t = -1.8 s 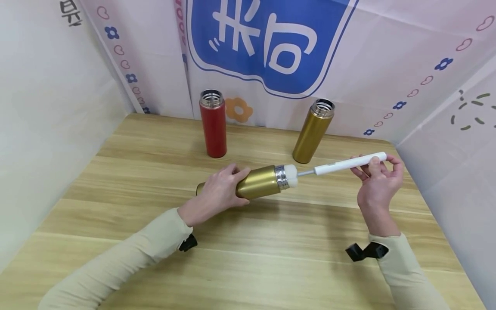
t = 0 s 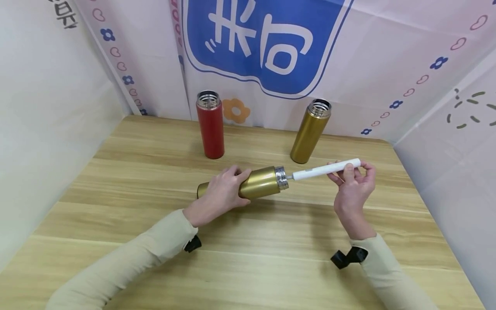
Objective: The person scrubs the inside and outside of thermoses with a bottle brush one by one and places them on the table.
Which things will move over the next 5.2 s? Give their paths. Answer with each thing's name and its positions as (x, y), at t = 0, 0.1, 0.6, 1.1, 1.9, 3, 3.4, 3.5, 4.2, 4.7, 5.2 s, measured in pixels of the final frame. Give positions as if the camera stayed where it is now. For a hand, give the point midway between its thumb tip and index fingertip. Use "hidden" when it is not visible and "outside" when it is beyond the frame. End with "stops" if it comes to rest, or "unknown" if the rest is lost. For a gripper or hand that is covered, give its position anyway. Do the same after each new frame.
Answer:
gold thermos: (245, 184) (245, 183) (240, 185) (241, 183) (258, 185) (240, 184) (239, 185) (240, 185) (256, 187) (256, 185) (247, 183)
white sponge bottle brush: (301, 175) (302, 174) (318, 170) (317, 171) (303, 174) (316, 171) (317, 171) (317, 171) (302, 177) (302, 175) (309, 173)
left hand: (246, 187) (245, 186) (240, 187) (242, 186) (257, 187) (240, 187) (239, 188) (240, 187) (255, 189) (255, 187) (245, 186)
right hand: (344, 161) (349, 160) (365, 157) (364, 160) (322, 166) (364, 157) (364, 156) (364, 156) (333, 164) (329, 164) (356, 161)

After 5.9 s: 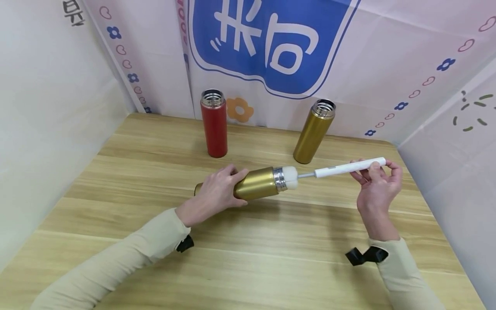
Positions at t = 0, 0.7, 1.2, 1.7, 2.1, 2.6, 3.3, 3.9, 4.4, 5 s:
gold thermos: (243, 185) (245, 185) (253, 185) (259, 185) (245, 182) (241, 185) (241, 183) (260, 185) (249, 183) (242, 184)
white sponge bottle brush: (322, 173) (318, 175) (303, 179) (306, 177) (309, 173) (322, 173) (317, 173) (308, 176) (302, 176) (323, 171)
left hand: (242, 188) (245, 187) (254, 188) (258, 187) (244, 185) (240, 187) (242, 186) (258, 187) (251, 185) (242, 185)
right hand: (370, 160) (364, 163) (345, 166) (336, 166) (358, 162) (370, 159) (364, 161) (332, 167) (345, 164) (370, 159)

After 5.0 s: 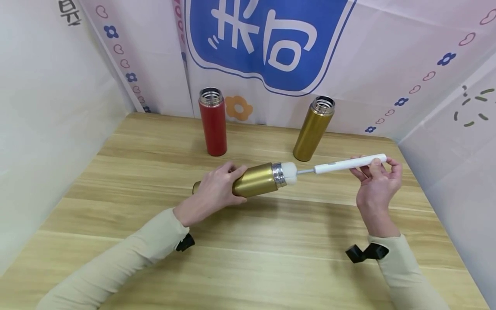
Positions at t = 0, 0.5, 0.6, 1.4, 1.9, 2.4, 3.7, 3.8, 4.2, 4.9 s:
gold thermos: (241, 183) (223, 184) (227, 183) (237, 188) (235, 183) (233, 181) (232, 180) (233, 179) (240, 185) (257, 190)
white sponge bottle brush: (322, 169) (361, 166) (352, 171) (328, 160) (327, 164) (327, 175) (331, 172) (331, 171) (324, 166) (315, 163)
left hand: (241, 183) (224, 185) (226, 185) (238, 189) (237, 185) (233, 181) (233, 181) (233, 179) (240, 178) (251, 182)
right hand: (370, 156) (410, 162) (404, 161) (381, 150) (379, 154) (378, 159) (378, 163) (376, 165) (361, 169) (352, 168)

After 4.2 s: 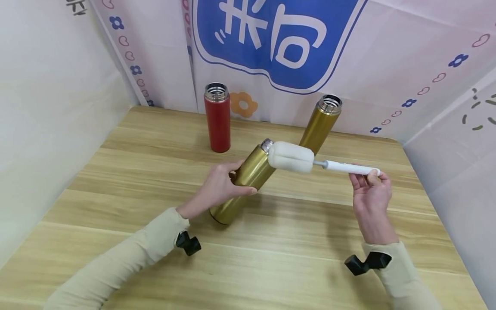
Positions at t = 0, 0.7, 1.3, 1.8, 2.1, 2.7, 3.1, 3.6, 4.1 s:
gold thermos: (244, 183) (261, 188) (260, 182) (254, 173) (253, 173) (253, 173) (255, 172) (256, 176) (259, 182)
white sponge bottle brush: (329, 165) (320, 162) (312, 174) (301, 198) (301, 207) (300, 207) (300, 205) (303, 190) (312, 162)
left hand: (244, 175) (255, 180) (252, 175) (244, 164) (243, 163) (246, 168) (247, 167) (248, 171) (252, 176)
right hand: (367, 170) (358, 169) (348, 176) (339, 186) (336, 190) (334, 190) (336, 191) (338, 184) (343, 166)

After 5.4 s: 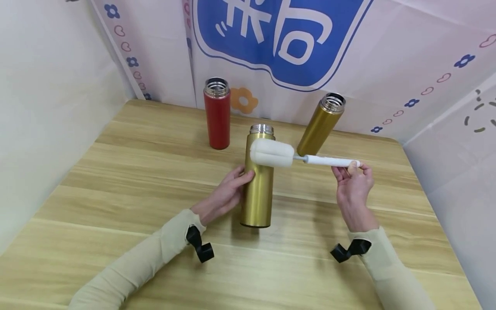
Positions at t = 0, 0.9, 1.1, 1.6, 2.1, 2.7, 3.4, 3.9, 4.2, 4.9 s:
white sponge bottle brush: (309, 159) (301, 204) (300, 208) (301, 206) (300, 203) (309, 172) (312, 147) (308, 148) (310, 149) (301, 181)
right hand: (348, 162) (335, 190) (334, 192) (334, 191) (335, 192) (341, 174) (348, 157) (347, 155) (346, 155) (335, 177)

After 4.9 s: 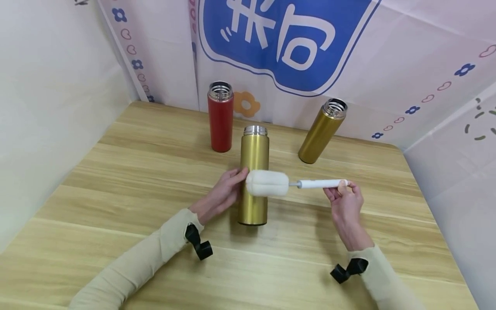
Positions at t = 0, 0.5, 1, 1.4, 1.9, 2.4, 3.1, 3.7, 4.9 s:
white sponge bottle brush: (302, 184) (298, 208) (296, 208) (298, 197) (305, 172) (311, 150) (309, 151) (299, 174) (297, 205)
right hand: (336, 181) (330, 196) (329, 196) (330, 191) (337, 174) (342, 160) (340, 161) (333, 173) (328, 194)

